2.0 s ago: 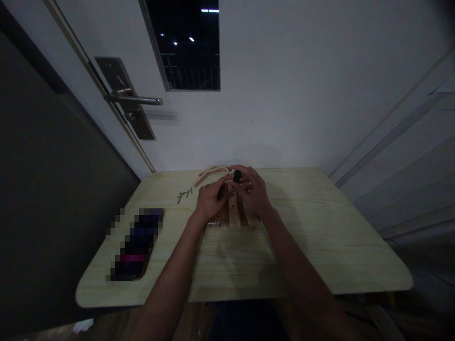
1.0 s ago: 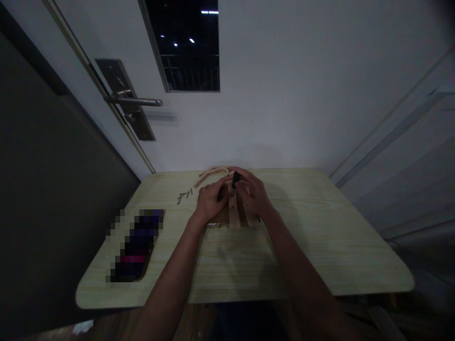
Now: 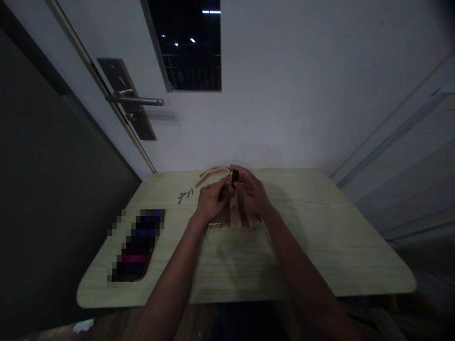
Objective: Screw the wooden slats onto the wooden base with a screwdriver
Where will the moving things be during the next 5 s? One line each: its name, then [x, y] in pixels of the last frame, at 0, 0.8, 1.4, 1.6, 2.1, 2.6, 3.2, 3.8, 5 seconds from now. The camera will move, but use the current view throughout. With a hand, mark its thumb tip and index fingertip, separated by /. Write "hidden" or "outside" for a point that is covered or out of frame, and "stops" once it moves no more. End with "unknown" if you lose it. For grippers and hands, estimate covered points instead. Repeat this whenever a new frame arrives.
right hand: [234, 184]/[229, 169] [233, 183]/[232, 167] [235, 181]/[230, 170] [233, 181]/[233, 171] [232, 183]/[231, 172] [232, 179]/[226, 168] [232, 178]/[231, 173] [230, 168]/[225, 167] [233, 169]/[226, 166]

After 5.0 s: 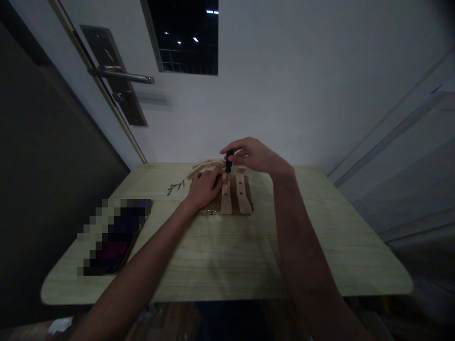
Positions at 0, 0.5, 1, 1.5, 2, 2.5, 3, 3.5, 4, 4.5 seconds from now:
right hand: [226, 160]/[220, 157] [222, 157]/[219, 153] [226, 164]/[224, 151] [223, 167]/[218, 152] stops

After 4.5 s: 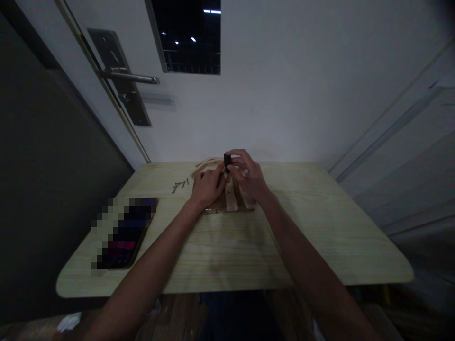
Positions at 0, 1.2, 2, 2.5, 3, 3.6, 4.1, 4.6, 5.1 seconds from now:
left hand: [225, 178]/[225, 165] [226, 181]/[226, 166] [226, 180]/[226, 168] [231, 169]/[228, 153] [237, 166]/[233, 157] [234, 168]/[236, 154] [237, 170]/[237, 156] [233, 171]/[237, 153] [234, 170]/[235, 158]
right hand: [228, 167]/[224, 155] [229, 168]/[226, 154] [227, 168]/[227, 156] [238, 164]/[226, 154] [242, 170]/[243, 162] [237, 181]/[238, 174] [235, 183]/[237, 173] stops

